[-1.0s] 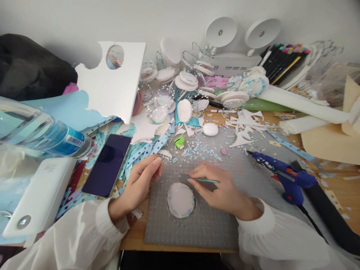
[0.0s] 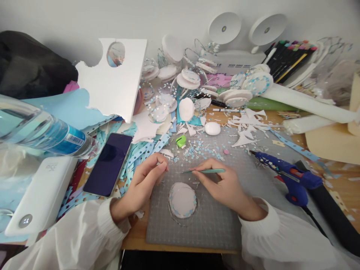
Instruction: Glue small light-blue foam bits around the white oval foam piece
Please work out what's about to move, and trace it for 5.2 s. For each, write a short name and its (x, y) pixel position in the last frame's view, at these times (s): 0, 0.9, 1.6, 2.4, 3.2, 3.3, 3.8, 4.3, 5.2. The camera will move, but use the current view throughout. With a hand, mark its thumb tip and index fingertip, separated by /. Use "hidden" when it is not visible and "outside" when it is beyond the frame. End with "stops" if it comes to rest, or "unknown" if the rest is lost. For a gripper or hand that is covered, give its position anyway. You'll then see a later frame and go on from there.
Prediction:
teal tweezers: (205, 171) (208, 168) (215, 172) (224, 160) (163, 194) (157, 195) (160, 200) (161, 200) (166, 194)
blue hot glue gun: (289, 173) (289, 173) (289, 173) (289, 173) (289, 173) (289, 173) (291, 175) (317, 147) (235, 159)
small light-blue foam bit: hidden (184, 177) (182, 177) (197, 161) (168, 155) (168, 158) (175, 164) (177, 165) (180, 163)
left hand: (163, 162)/(165, 173) (181, 180)/(184, 177) (179, 174)/(177, 179) (175, 174)/(177, 173) (169, 170)/(167, 188) (168, 171)/(164, 189) (173, 178)/(166, 196) (174, 179)/(163, 197) (179, 175)/(169, 193)
right hand: (196, 173)/(195, 173) (203, 168)/(206, 168) (209, 175)/(213, 171) (216, 160)/(219, 160) (209, 217)/(188, 216) (251, 215)/(247, 214) (269, 185)/(292, 196) (273, 149)/(293, 161) (221, 164)/(230, 175)

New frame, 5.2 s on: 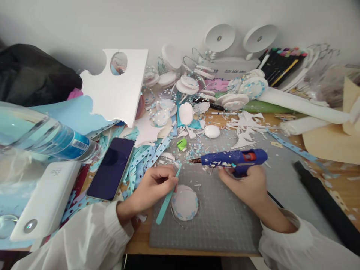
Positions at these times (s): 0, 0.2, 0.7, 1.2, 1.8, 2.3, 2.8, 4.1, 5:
teal tweezers: (169, 196) (170, 198) (170, 200) (170, 201) (170, 201) (169, 203) (168, 203) (165, 206) (186, 195)
blue hot glue gun: (233, 160) (226, 163) (225, 164) (225, 164) (281, 139) (305, 174) (294, 175) stops
small light-blue foam bit: (181, 165) (184, 167) (184, 171) (184, 172) (184, 170) (185, 173) (183, 173) (182, 173) (175, 162)
left hand: (181, 177)/(171, 195) (183, 181)/(171, 198) (181, 186)/(164, 196) (181, 187)/(165, 195) (181, 187)/(165, 197) (181, 188)/(166, 200) (184, 186)/(170, 201) (180, 190)/(170, 207) (176, 169)/(172, 189)
right hand: (221, 166)/(231, 177) (220, 169)/(233, 183) (223, 170)/(232, 183) (222, 169)/(231, 182) (254, 148)/(264, 152) (288, 178)/(298, 170) unknown

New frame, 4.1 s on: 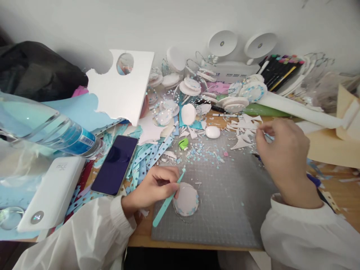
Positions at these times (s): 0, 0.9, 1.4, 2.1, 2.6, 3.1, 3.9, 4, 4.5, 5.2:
teal tweezers: (169, 200) (188, 190) (223, 153) (220, 163) (217, 164) (215, 164) (212, 164) (211, 164) (213, 161) (209, 169)
white oval foam piece with blue trim and wire loops: (186, 200) (186, 200) (186, 200) (192, 196) (188, 194) (189, 194) (189, 196) (188, 196) (189, 193) (188, 186)
small light-blue foam bit: (184, 170) (178, 159) (200, 165) (199, 180) (198, 181) (197, 180) (195, 182) (194, 182) hidden hidden
left hand: (183, 185)/(173, 201) (179, 167)/(175, 185) (182, 178)/(188, 176) (188, 181)/(186, 183) (187, 179)/(185, 181) (187, 180)/(184, 183) (185, 181)/(185, 182) (185, 182)/(186, 183) (184, 175)/(185, 178) (183, 176)/(186, 173)
right hand: (261, 131)/(255, 128) (192, 186)/(182, 182) (217, 154)/(217, 156) (216, 164)/(216, 164) (210, 165)/(212, 166) (208, 167)/(211, 167) (207, 165)/(209, 166) (208, 165)/(209, 165) (207, 175)/(213, 172) (193, 185)/(206, 178)

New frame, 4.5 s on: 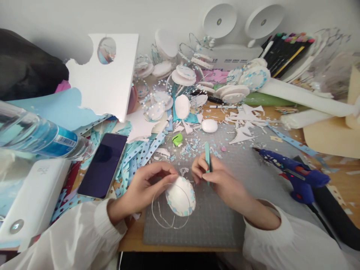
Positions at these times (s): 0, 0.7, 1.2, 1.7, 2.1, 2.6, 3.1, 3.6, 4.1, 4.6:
teal tweezers: (208, 159) (203, 168) (202, 172) (202, 172) (206, 168) (228, 159) (221, 143) (235, 142) (206, 167) (203, 156)
white oval foam piece with blue trim and wire loops: (181, 196) (180, 189) (178, 190) (177, 191) (179, 190) (178, 194) (180, 201) (179, 212) (178, 209) (178, 209)
left hand: (176, 176)/(177, 178) (175, 177)/(178, 174) (175, 177)/(176, 177) (174, 178)/(178, 177) (174, 177)/(178, 174) (175, 175)/(172, 175) (177, 181)/(179, 180) (183, 197)/(189, 200) (174, 177)/(177, 174) (154, 168)/(146, 182)
right hand: (200, 175)/(208, 172) (186, 186)/(200, 178) (186, 188)/(199, 184) (186, 188)/(200, 184) (187, 184)/(203, 179) (225, 140)/(224, 161) (227, 135)/(218, 143) (221, 142)/(224, 139) (202, 173)/(207, 170) (195, 156)/(196, 156)

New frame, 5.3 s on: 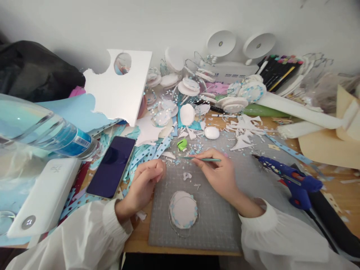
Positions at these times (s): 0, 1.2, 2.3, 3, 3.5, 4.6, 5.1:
teal tweezers: (201, 159) (200, 165) (202, 166) (203, 167) (205, 165) (219, 162) (175, 194)
small light-blue foam bit: hidden (178, 169) (179, 170) (178, 172) (179, 171) (190, 156) (169, 159)
left hand: (162, 167)/(153, 182) (179, 172)/(178, 175) (177, 173)/(179, 173) (177, 174)/(177, 177) (176, 173)/(178, 174) (175, 169)/(180, 175) (174, 171)/(172, 187)
right hand: (194, 159)/(195, 160) (201, 164)/(205, 165) (203, 165)/(208, 166) (202, 167)/(206, 167) (205, 165)/(209, 165) (209, 164)/(212, 164) (189, 212)/(175, 205)

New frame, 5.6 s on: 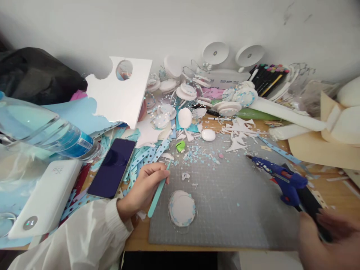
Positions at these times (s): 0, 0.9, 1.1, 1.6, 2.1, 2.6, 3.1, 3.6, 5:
teal tweezers: (158, 194) (164, 197) (164, 196) (164, 200) (165, 200) (165, 200) (165, 199) (167, 197) (205, 171)
blue hot glue gun: (281, 175) (307, 160) (255, 153) (219, 164) (218, 165) (218, 165) (282, 158) (268, 168) (268, 168)
small light-blue foam bit: (172, 163) (178, 168) (178, 169) (180, 173) (181, 173) (181, 173) (178, 170) (174, 164) (190, 187)
left hand: (170, 171)/(165, 186) (176, 180)/(163, 194) (176, 181)/(161, 194) (176, 185)/(159, 192) (176, 187)/(159, 192) (176, 187)/(158, 192) (176, 182)/(163, 196) (175, 177)/(173, 190) (183, 191)/(178, 195)

